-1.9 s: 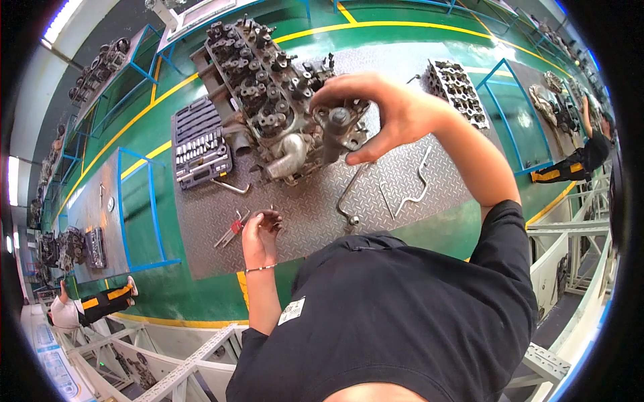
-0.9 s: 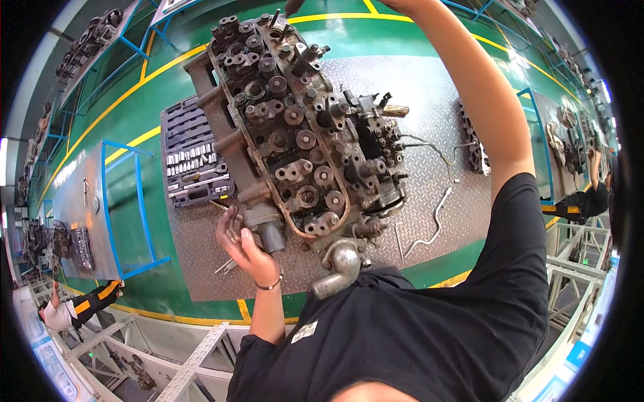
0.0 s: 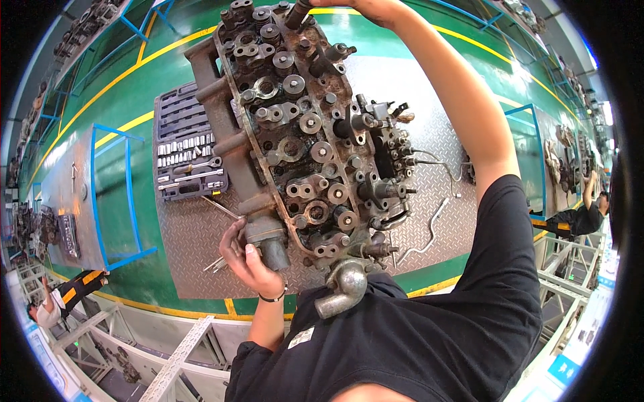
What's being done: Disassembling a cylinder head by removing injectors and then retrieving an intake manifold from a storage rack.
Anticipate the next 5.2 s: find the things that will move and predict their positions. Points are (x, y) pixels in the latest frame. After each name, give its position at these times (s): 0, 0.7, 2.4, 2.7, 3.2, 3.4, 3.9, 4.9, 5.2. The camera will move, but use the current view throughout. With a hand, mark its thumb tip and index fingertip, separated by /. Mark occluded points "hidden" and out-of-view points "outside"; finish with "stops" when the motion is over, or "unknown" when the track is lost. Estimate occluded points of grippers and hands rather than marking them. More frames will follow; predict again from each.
right hand: (313, 3)/outside (312, 15)/outside (307, 6)/outside outside (311, 4)/(321, 0) (319, 5)/outside (309, 4)/outside (302, 8)/outside (314, 7)/outside

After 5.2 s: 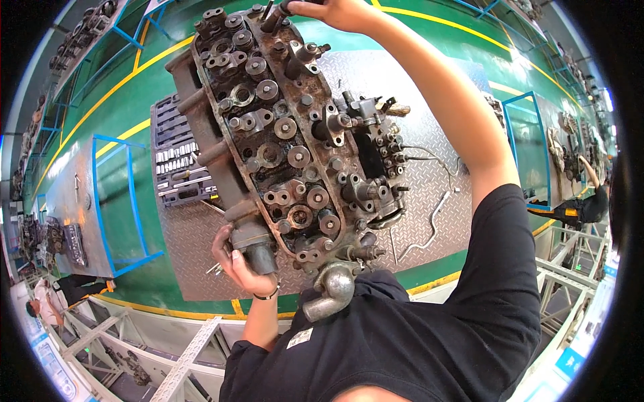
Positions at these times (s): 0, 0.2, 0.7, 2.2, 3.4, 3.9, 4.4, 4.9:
fuel injector with thick coppery barrel: (276, 18) (274, 16) (274, 16) (281, 15) (270, 21) (270, 23) (242, 95) (213, 249)
left hand: (234, 256)/(227, 230) (234, 255)/(226, 230) (233, 256)/(225, 230) (236, 257)/(230, 233) (238, 257)/(231, 233) (236, 256)/(230, 232) (231, 252)/(218, 228) (259, 248)/(238, 229)
right hand: (286, 7)/outside outside (283, 7)/outside outside/(306, 6) outside outside outside (219, 303)/(255, 236)

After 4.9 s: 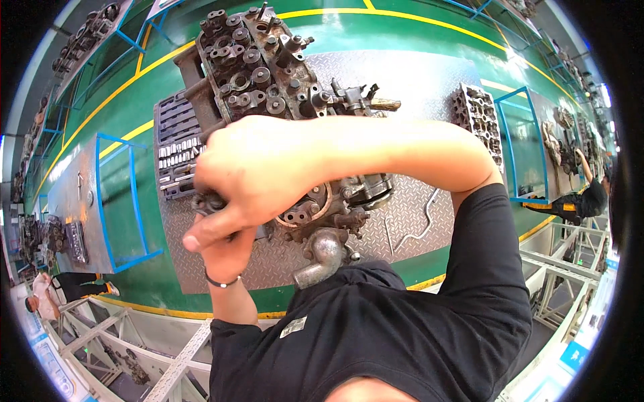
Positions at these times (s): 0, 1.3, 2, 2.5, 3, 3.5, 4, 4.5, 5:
fuel injector with thick coppery barrel: (208, 204) (183, 249) (187, 244) (193, 240) (196, 240) (195, 242) (193, 232) (183, 224) (290, 193)
dark flanged fuel injector: (292, 48) (264, 13) (265, 19) (270, 16) (271, 17) (271, 22) (267, 20) (267, 21) (297, 16)
left hand: (251, 213)/(232, 194) (200, 242)/(193, 239) (204, 238)/(197, 234) (209, 236)/(202, 232) (212, 235)/(205, 232) (211, 238)/(206, 235) (210, 228)/(204, 225) (203, 219)/(196, 215) (298, 210)/(289, 171)
right hand: (208, 241)/(245, 187) outside outside/(284, 1) outside/(282, 6) outside/(289, 8) (279, 10)/(273, 7) (274, 5)/(274, 11) (277, 13)/(285, 8) (306, 168)/(281, 133)

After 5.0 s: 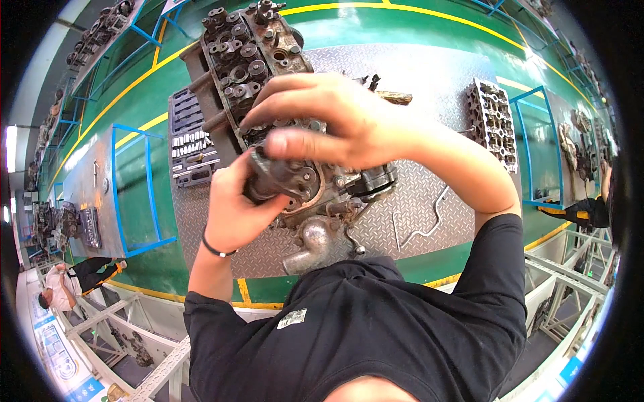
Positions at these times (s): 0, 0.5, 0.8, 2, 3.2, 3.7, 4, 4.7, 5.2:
fuel injector with thick coppery barrel: (277, 178) (215, 203) (182, 224) (194, 203) (293, 35) (292, 40) (293, 39) (300, 36) (365, 66)
left hand: (284, 194)/(276, 157) (235, 208)/(219, 189) (201, 223)/(192, 216) (215, 211)/(198, 193) (200, 211)/(187, 195) (208, 205)/(197, 187) (211, 205)/(200, 187) (209, 203)/(200, 186) (206, 185)/(197, 168)
right hand: (278, 151)/(260, 119) outside outside/(268, 5) (234, 27)/(235, 21) (296, 7)/(317, 26) (294, 20)/(310, 35) (297, 16)/(316, 31) (308, 18)/(315, 22) (424, 21)/(383, 31)

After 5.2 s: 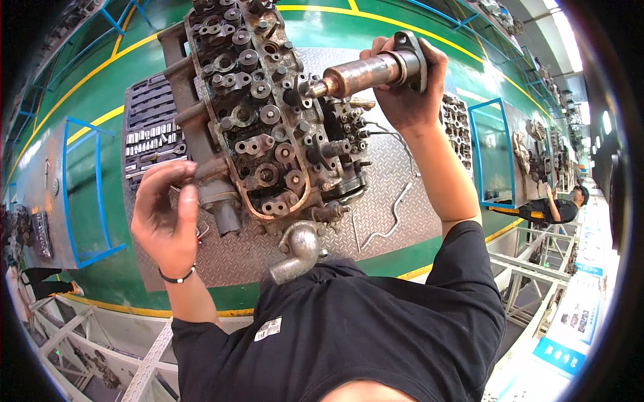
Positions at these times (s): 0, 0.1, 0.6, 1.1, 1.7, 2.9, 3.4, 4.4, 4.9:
fuel injector with thick coppery barrel: (370, 72) (367, 81) (358, 126) (306, 28) (287, 32) (305, 36) (398, 119) (314, 83) (295, 91)
slim flanged fuel injector: (302, 91) (302, 91) (302, 91) (302, 91) (302, 91) (302, 91) (297, 89) (106, 190) (115, 247)
left hand: (187, 186)/(178, 165) (224, 184)/(212, 163) (317, 176)/(304, 144) (207, 180)/(184, 159) (211, 178)/(182, 157) (200, 163)/(175, 141) (293, 108)/(306, 72) (112, 194)/(87, 174) (122, 245)/(104, 239)
right hand: (436, 42)/(397, 42) (435, 46)/(393, 50) (413, 82)/(367, 84) outside/(343, 21) outside/(313, 22) (336, 7)/(335, 31) (428, 116)/(429, 102) (337, 55)/(336, 69) (302, 77)/(318, 86)

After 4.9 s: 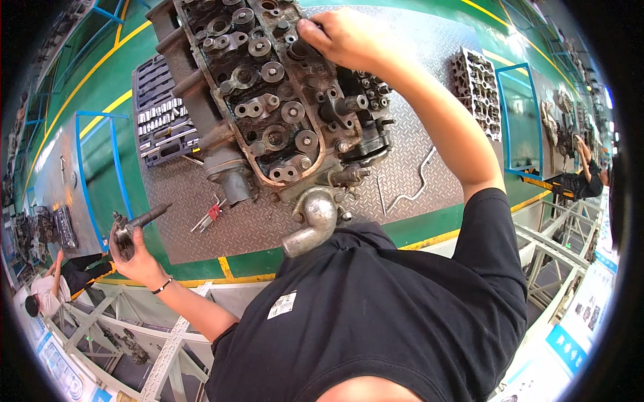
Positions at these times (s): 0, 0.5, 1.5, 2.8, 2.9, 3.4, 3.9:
slim flanged fuel injector: (129, 229) (140, 226) (102, 197) outside outside outside outside
left hand: (135, 226)/(117, 224) (144, 224)/(127, 221) (118, 194)/(87, 181) (116, 94)/(109, 84) (122, 130)/(116, 121) (158, 173)/(152, 164) (164, 153)/(157, 141)
right hand: (306, 30)/(326, 39) (306, 25)/(307, 25) (298, 29)/(316, 27) outside outside outside outside

